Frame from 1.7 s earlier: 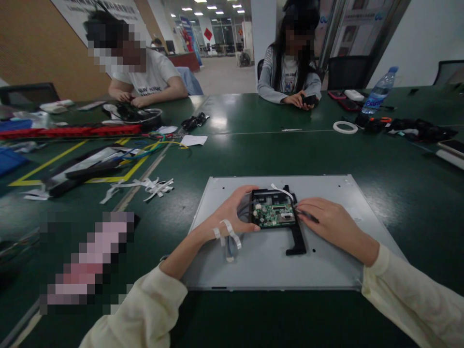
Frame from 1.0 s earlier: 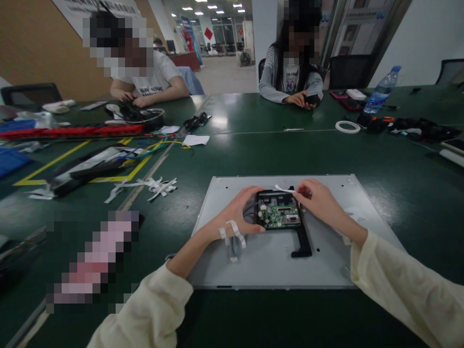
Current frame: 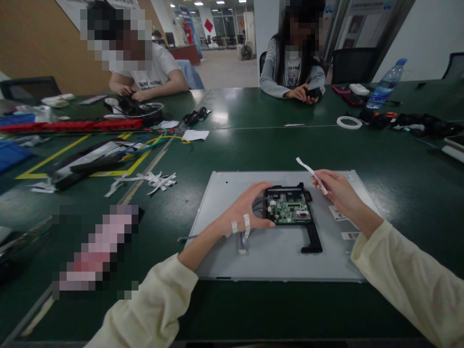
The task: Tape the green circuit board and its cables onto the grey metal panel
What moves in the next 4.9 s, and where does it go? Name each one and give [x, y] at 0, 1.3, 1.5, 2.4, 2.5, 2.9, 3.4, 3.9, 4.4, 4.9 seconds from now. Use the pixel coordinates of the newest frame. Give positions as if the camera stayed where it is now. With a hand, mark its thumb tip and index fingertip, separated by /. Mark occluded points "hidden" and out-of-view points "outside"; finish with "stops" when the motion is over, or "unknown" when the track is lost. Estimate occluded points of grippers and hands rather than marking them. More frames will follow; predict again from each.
white tape strip: [312, 174] [307, 182] [305, 184] [304, 189] stops
white tape strip: [247, 225] [232, 213] [239, 190] [273, 200] [274, 200] [275, 201] [276, 201] [276, 201] [275, 201] [280, 197]
white tape strip: [235, 228] [216, 214] [225, 200] [262, 211] [262, 210] [264, 211] stops
grey cable bundle: [257, 208] [244, 234] stops
left hand: [273, 226]/[274, 187] [268, 206]/[272, 176] [275, 176]/[284, 171] [288, 178]/[291, 175] [287, 178]/[291, 175] [290, 182]/[291, 177] [292, 182]/[291, 177] [291, 182]/[291, 178] [292, 184]/[292, 172] [298, 170]/[300, 160]
right hand: [315, 173]/[313, 178] [311, 183]/[307, 185] [308, 185]/[305, 188] [301, 188]/[303, 195] [302, 189]/[302, 195] [308, 198]/[309, 199] [313, 197]/[310, 195] [314, 200]/[312, 198] [320, 203]/[316, 197] [301, 207]/[294, 208]

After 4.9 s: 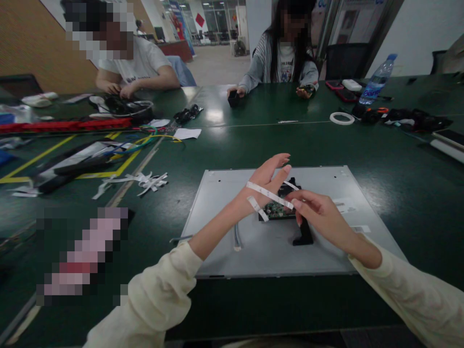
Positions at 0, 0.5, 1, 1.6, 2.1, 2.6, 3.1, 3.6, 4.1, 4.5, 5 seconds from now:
white tape strip: [270, 194] [276, 194] [299, 214] [310, 228] [306, 229] [305, 229] [303, 234] stops
white tape strip: [257, 208] [246, 194] [242, 227] [274, 262] [284, 264] [279, 260] [256, 253] [225, 224] [242, 209] [248, 200] [245, 205]
grey cable bundle: [236, 230] [236, 230] [236, 230] [236, 230] [236, 230] [236, 230] [236, 230] [236, 230] [236, 230] [230, 225] [224, 224]
left hand: [288, 167]/[290, 157] [270, 152]/[273, 153] [293, 210]/[285, 222] [300, 222]/[293, 235] [297, 226]/[289, 234] [292, 227]/[283, 232] [285, 222]/[275, 232] [267, 193]/[253, 207] [238, 178]/[233, 188] [239, 216]/[238, 213] [239, 208]/[238, 208]
right hand: [291, 204]/[285, 205] [294, 205]/[294, 211] [314, 210]/[318, 222] [318, 222]/[326, 231] [313, 225]/[325, 233] [322, 225]/[329, 219] [324, 223]/[325, 218] [256, 254]/[239, 252] [263, 235]/[255, 236] [264, 220]/[259, 218] [258, 221]/[251, 217]

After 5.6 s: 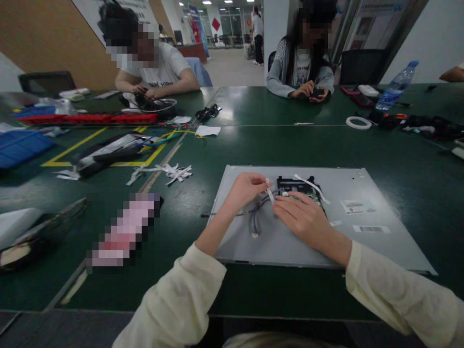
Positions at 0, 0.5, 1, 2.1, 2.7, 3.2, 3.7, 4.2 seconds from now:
white tape strip: [270, 193] [271, 193] [273, 194] [274, 195] [273, 192] [270, 190] [276, 187] [281, 187]
left hand: [271, 184]/[270, 188] [269, 185]/[270, 187] [269, 187]/[271, 189] [264, 184]/[267, 175] [262, 184]/[267, 176] [264, 186]/[267, 177] [273, 192]/[274, 178] [273, 192]/[276, 179]
right hand: [280, 213]/[274, 209] [277, 214]/[271, 211] [277, 214]/[271, 211] [278, 234]/[273, 229] [279, 234]/[277, 235] [274, 241]/[274, 243] [269, 251]/[261, 248] [270, 251]/[271, 250]

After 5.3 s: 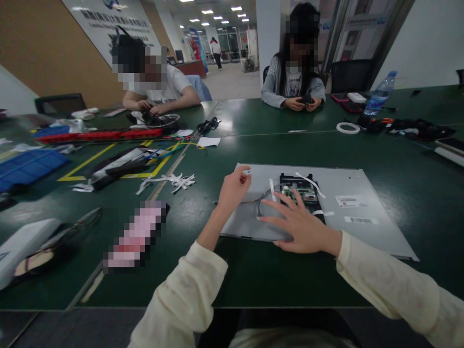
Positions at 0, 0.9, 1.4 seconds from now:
grey metal panel: [306, 206] [372, 188] [399, 187]
green circuit board in black bracket: [300, 193] [367, 177] [394, 176]
grey cable bundle: [259, 201] [318, 167] [347, 163]
left hand: [251, 177]/[252, 170] [256, 185]/[258, 190] [259, 189]/[260, 194]
right hand: [277, 244]/[262, 220] [319, 183]/[323, 169] [342, 176]/[348, 166]

